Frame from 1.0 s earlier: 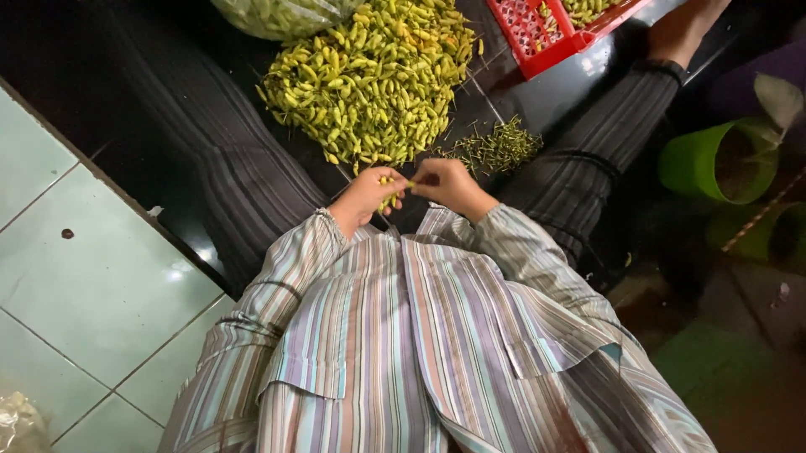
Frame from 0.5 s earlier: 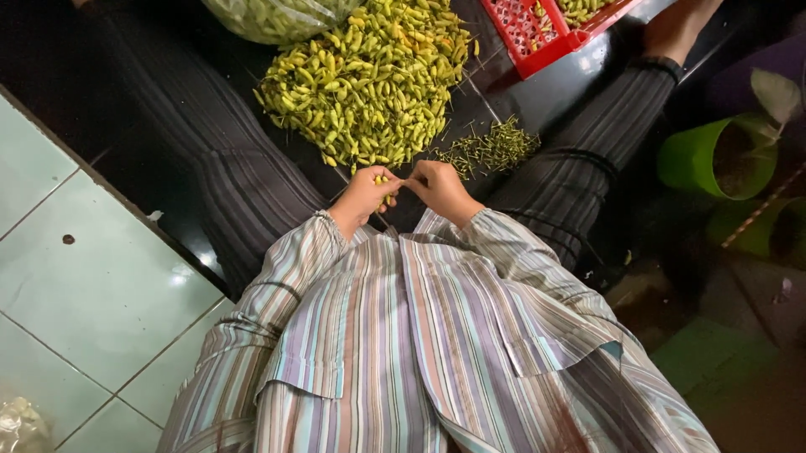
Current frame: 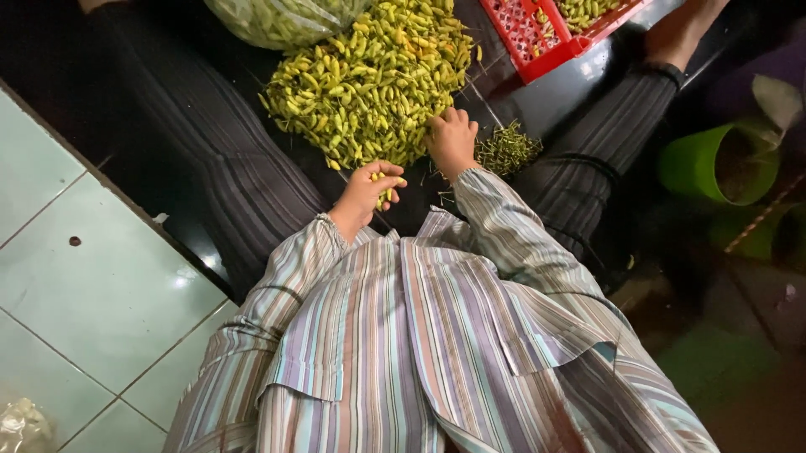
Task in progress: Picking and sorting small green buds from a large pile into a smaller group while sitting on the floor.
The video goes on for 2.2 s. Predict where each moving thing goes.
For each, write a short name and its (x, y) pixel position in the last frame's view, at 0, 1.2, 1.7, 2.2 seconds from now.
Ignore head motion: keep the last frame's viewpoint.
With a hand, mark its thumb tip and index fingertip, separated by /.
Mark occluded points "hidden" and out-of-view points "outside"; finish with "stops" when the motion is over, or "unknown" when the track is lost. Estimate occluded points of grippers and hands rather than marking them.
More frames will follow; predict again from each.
handful of small green chilies: (383, 194) (381, 190) (470, 58) hidden
left hand: (399, 179)/(397, 171) (388, 171)/(384, 175) (466, 25)/(475, 40) (369, 47)/(391, 50)
right hand: (428, 137)/(433, 130) (426, 162)/(433, 167) (435, 173)/(440, 155) (435, 167)/(436, 154)

